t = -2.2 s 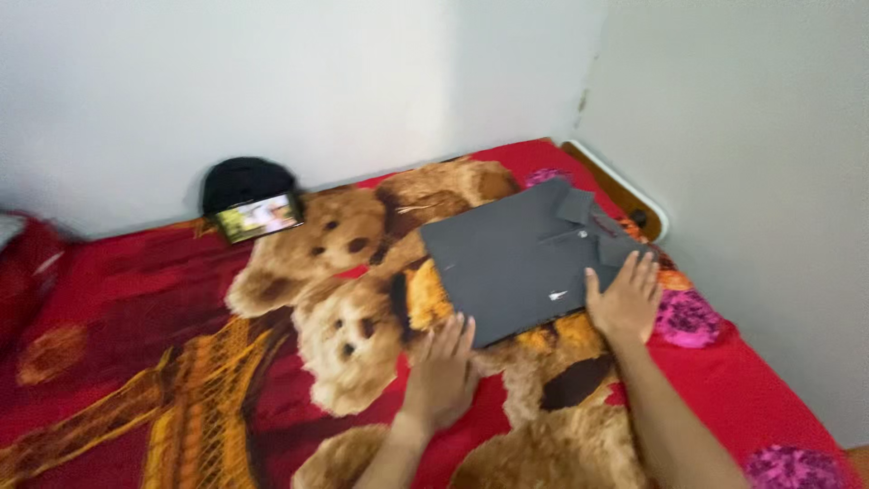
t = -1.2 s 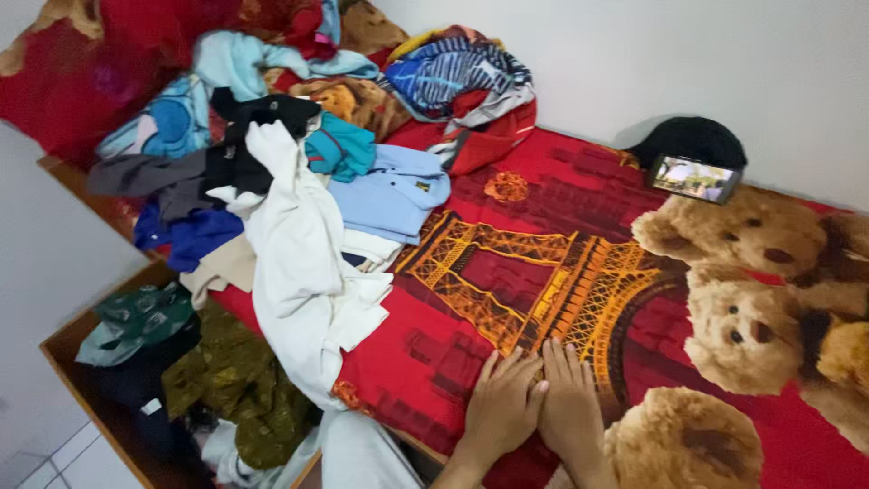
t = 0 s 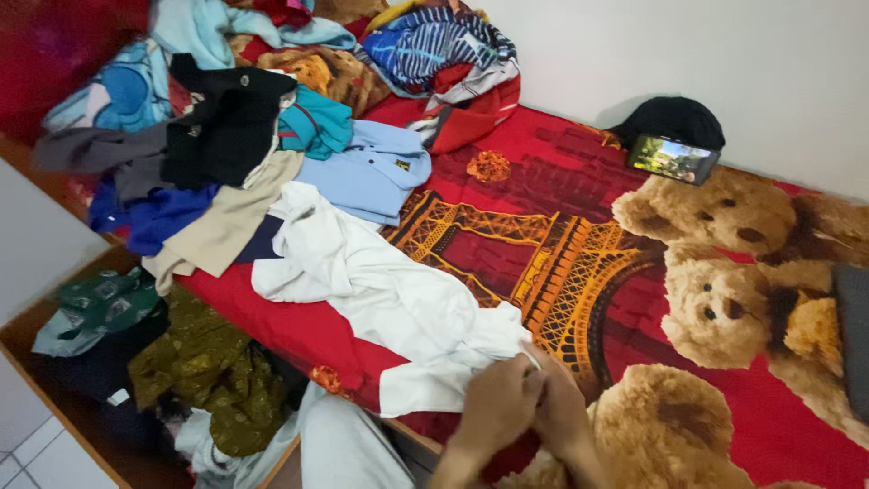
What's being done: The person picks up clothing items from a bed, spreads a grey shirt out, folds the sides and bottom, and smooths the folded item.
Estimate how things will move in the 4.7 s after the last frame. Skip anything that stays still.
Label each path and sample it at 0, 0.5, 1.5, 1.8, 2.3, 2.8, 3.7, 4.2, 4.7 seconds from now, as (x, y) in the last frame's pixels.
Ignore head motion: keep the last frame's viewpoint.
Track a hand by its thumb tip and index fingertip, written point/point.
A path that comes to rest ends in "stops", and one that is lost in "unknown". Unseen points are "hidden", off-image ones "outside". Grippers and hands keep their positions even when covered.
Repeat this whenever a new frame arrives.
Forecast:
white long-sleeved shirt: (387, 302) (401, 295) (445, 314) (474, 290) (339, 128) (354, 169) (331, 158) (338, 183) (338, 183)
grey sleeveless shirt: (119, 160) (119, 160) (119, 160) (119, 160) (119, 160) (119, 160) (119, 160) (52, 120) (435, 184)
left hand: (537, 372)/(527, 374) (425, 348)/(412, 299) (513, 355)/(537, 307) (452, 272)/(456, 251) outside (325, 183)/(326, 164) (156, 206)/(140, 186) outside outside
right hand: (519, 384)/(526, 347) (540, 395)/(525, 361) (554, 400)/(541, 368) (552, 381)/(545, 329) (488, 341)/(500, 299) (479, 303)/(487, 299) (329, 237)/(327, 185) (333, 244)/(332, 190) (455, 210)/(484, 145)

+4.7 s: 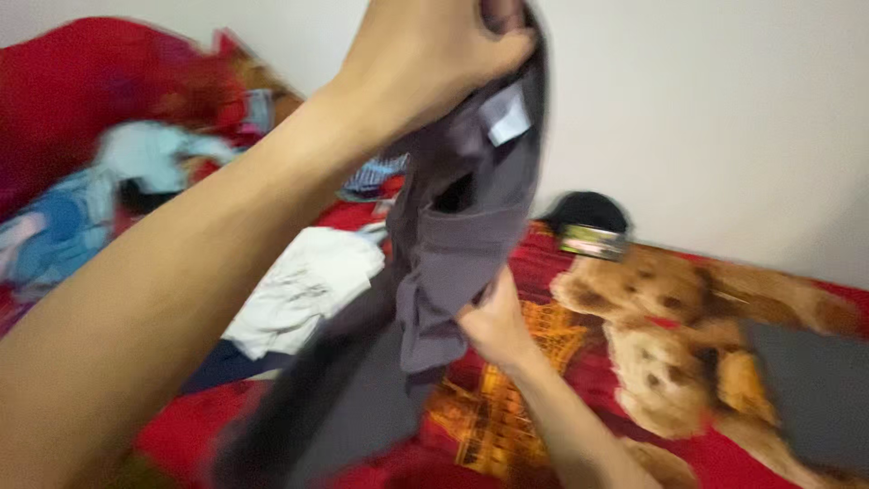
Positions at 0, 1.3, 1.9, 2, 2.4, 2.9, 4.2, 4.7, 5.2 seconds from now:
grey sleeveless shirt: (421, 285) (535, 455) outside outside outside (567, 319) (589, 427) (575, 471) (581, 471)
left hand: (532, 74)/(505, 66) (580, 463)/(607, 369) (738, 469)/(754, 458) (760, 479)/(772, 465) (814, 459)/(839, 441) (650, 164)/(638, 170) (388, 435)/(406, 428) (336, 469)/(353, 466) (410, 347)/(413, 342)
right hand: (441, 308)/(461, 249) (736, 431)/(717, 427) outside/(677, 455) outside/(696, 459) outside/(619, 460) outside outside outside outside

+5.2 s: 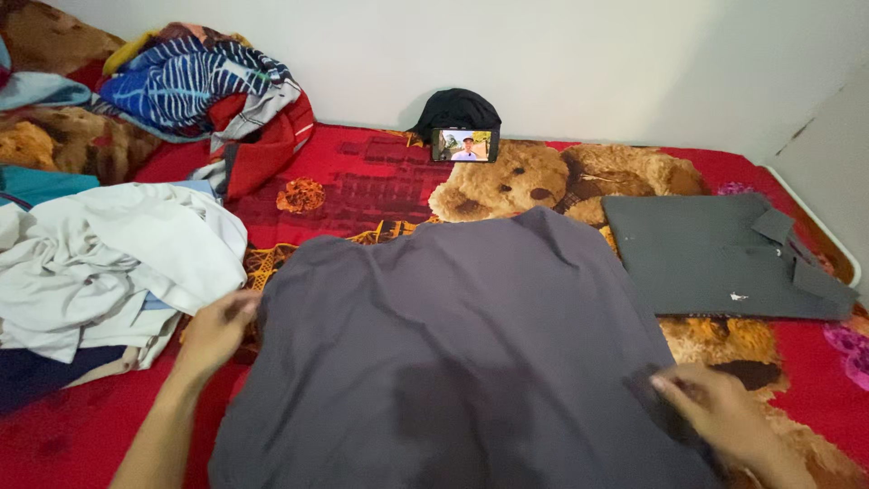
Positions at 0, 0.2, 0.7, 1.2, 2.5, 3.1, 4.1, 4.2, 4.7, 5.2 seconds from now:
grey sleeveless shirt: (462, 364) (462, 351) (447, 322) (449, 326) (448, 331) (461, 335) (468, 331) (467, 332) (469, 337) (452, 339)
left hand: (250, 305)/(257, 298) (281, 252)/(275, 254) (271, 228)/(270, 230) (275, 224)/(267, 230) (232, 426)/(201, 413) (265, 476)/(255, 443) (202, 417)/(204, 404) (225, 391)/(219, 370) (208, 387)/(191, 387) (198, 385)/(162, 380)
right hand: (654, 386)/(658, 381) (618, 293)/(618, 287) (564, 217)/(540, 183) (588, 199)/(580, 193) (660, 393)/(687, 405) (689, 416)/(717, 421) (697, 422)/(712, 416) (692, 417)/(705, 413) (697, 419)/(710, 416) (689, 420)/(708, 427)

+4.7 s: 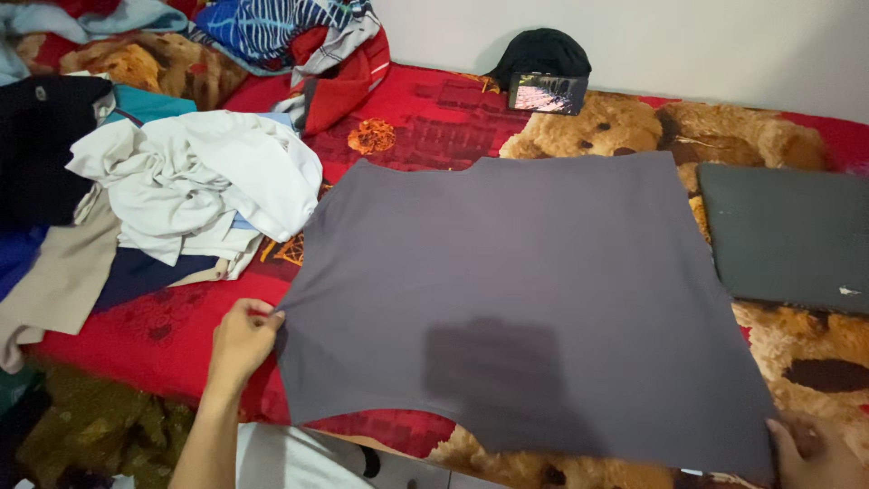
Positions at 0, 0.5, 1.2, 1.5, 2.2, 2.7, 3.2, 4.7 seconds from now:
grey sleeveless shirt: (523, 302) (509, 302) (503, 298) (499, 311) (511, 268) (508, 267) (516, 259) (508, 236)
left hand: (280, 312)/(266, 311) (272, 310)/(242, 301) (281, 359)/(248, 340) (269, 373)/(236, 352) (366, 184)/(368, 175) (497, 176)/(497, 157) (500, 156)/(493, 151) (398, 142)/(383, 115)
right hand: (771, 423)/(787, 422) (762, 422)/(783, 433) (767, 418)/(786, 440) (772, 448)/(785, 458) (681, 202)/(686, 187) (664, 187)/(655, 170) (681, 163)/(679, 154) (671, 161)/(684, 139)

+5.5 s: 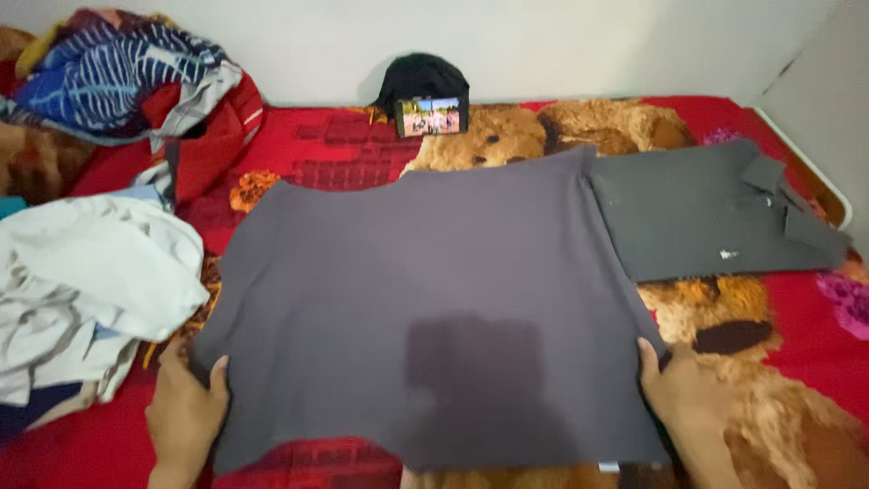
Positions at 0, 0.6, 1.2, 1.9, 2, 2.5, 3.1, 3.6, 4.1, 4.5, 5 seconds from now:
grey sleeveless shirt: (428, 310) (434, 306) (433, 317) (424, 334) (423, 336) (426, 329) (429, 324) (423, 298) (426, 295) (424, 295) (423, 304)
left hand: (222, 358)/(176, 339) (240, 396)/(189, 368) (226, 425)/(181, 394) (202, 464)/(160, 436) (201, 471)/(161, 445) outside/(193, 460) (172, 473)/(191, 447) (212, 390)/(202, 409) (209, 386)/(205, 393) (207, 378)/(204, 374) (225, 378)/(201, 370)
right hand: (645, 347)/(675, 360) (654, 371)/(688, 370) (667, 395)/(693, 377) (678, 412)/(701, 388) (676, 415)/(700, 393) (705, 423)/(689, 399) (709, 430)/(688, 412) (666, 335)/(672, 353) (653, 338)/(674, 350) (658, 329)/(658, 329) (656, 335)/(673, 318)

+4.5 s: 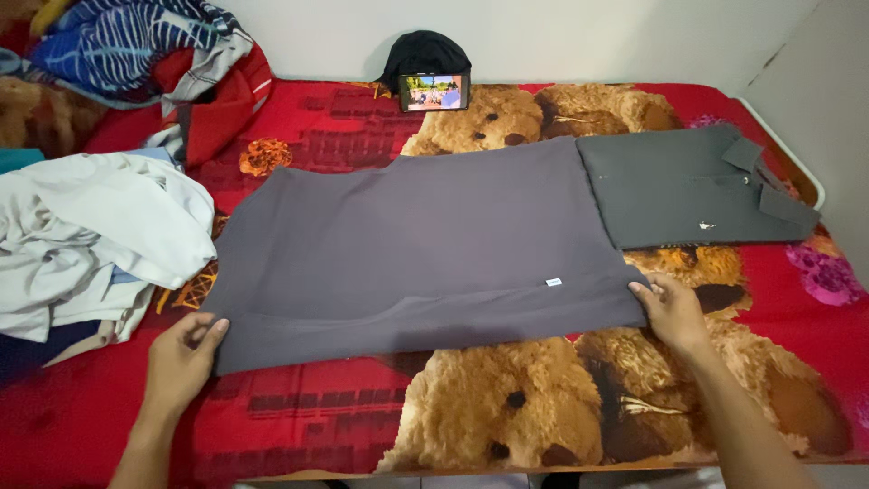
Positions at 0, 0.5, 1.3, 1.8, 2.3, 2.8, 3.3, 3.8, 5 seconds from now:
grey sleeveless shirt: (424, 254) (423, 258) (418, 255) (417, 251) (418, 254) (418, 250) (418, 255) (421, 297) (424, 275)
left hand: (222, 323)/(218, 322) (242, 317)/(220, 311) (445, 283)/(434, 286) (268, 310)/(255, 307) (232, 356)/(220, 371) (209, 343)/(211, 343) (204, 354)/(202, 355) (195, 408)/(194, 410) (262, 202)/(251, 202)
right hand: (634, 288)/(635, 289) (632, 290)/(647, 275) (578, 282)/(586, 271) (633, 290)/(656, 292) (618, 287)/(639, 303) (619, 281)/(638, 289) (624, 293)/(643, 301) (647, 333)/(663, 350) (561, 196)/(569, 178)

